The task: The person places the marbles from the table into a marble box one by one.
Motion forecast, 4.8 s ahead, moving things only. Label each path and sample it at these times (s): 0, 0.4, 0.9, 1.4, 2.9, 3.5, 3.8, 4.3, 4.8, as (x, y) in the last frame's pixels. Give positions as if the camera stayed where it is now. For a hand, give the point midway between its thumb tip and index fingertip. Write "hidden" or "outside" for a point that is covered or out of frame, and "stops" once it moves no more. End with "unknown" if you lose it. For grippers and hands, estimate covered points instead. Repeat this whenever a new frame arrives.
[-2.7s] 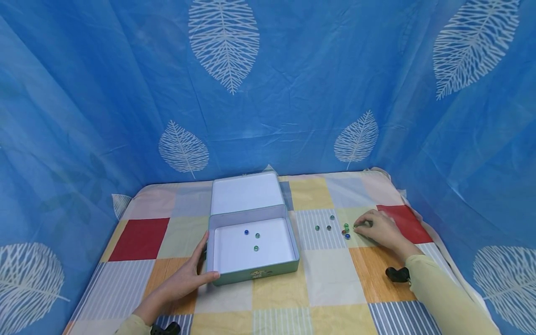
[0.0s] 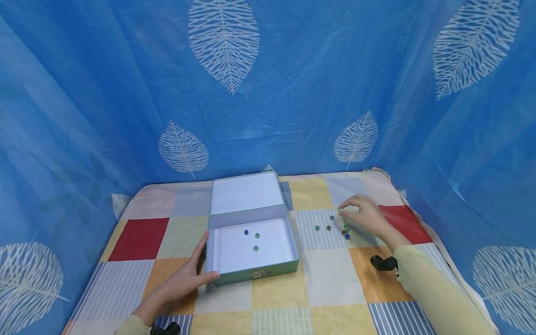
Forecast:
light green glass marble: (340, 211) (312, 210) (282, 221) (269, 236) (255, 238) stops
right hand: (342, 213) (313, 212) (283, 223) (271, 240) (328, 204) (340, 211) (335, 217) stops

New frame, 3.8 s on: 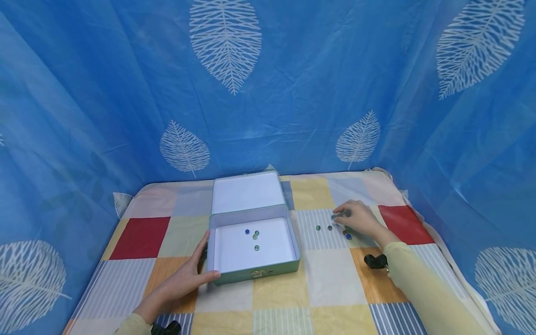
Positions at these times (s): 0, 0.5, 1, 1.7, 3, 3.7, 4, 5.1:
blue-gray glass marble: (332, 217) (333, 217) (333, 217) (333, 217) (331, 214) (301, 210) (289, 215) (270, 238)
right hand: (336, 218) (336, 219) (336, 219) (336, 219) (335, 215) (302, 211) (289, 217) (276, 236)

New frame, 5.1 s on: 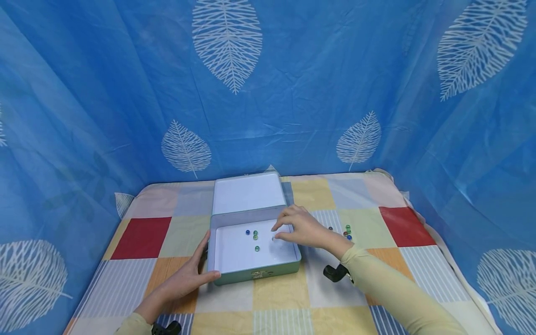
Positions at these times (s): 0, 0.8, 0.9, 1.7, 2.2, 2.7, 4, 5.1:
right hand: (276, 236) (309, 206) (317, 203) (342, 216) (353, 226) stops

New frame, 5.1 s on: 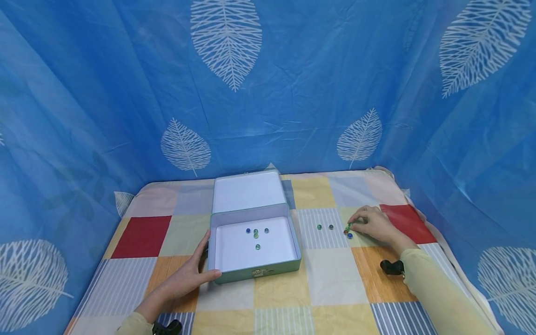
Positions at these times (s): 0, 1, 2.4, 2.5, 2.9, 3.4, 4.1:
green glass marble: (349, 224) (343, 210) (281, 226) (279, 229) (273, 238) (264, 240) (264, 240)
right hand: (353, 227) (344, 210) (283, 229) (281, 231) (274, 240) (276, 235) (333, 210)

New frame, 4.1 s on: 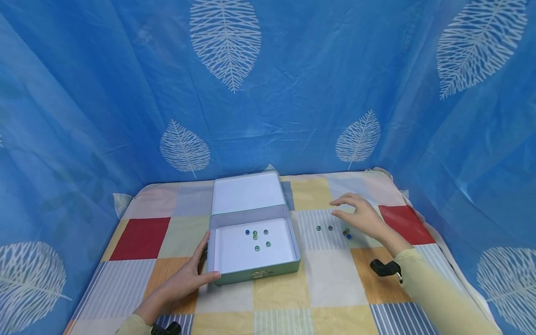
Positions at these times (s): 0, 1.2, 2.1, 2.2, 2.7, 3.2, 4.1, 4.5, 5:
dark blue glass marble: (348, 236) (349, 236) (349, 235) (349, 235) (349, 235) (351, 233) (298, 216) (263, 249) (263, 249)
right hand: (332, 211) (353, 238) (352, 239) (352, 239) (353, 239) (354, 237) (296, 218) (275, 221) (299, 208)

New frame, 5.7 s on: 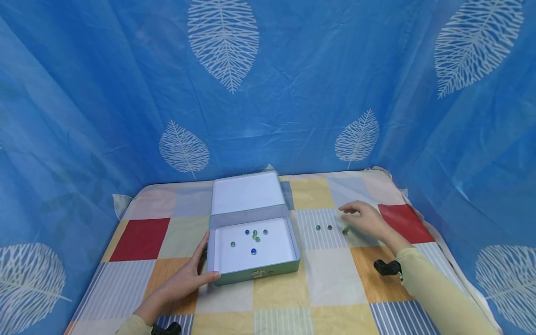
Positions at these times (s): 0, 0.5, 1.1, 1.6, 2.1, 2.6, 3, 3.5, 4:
green glass marble: (347, 229) (347, 229) (346, 228) (346, 228) (345, 228) (345, 228) (345, 225) (317, 214) (284, 220)
right hand: (343, 214) (349, 226) (348, 230) (348, 230) (348, 231) (348, 231) (348, 226) (319, 215) (285, 224)

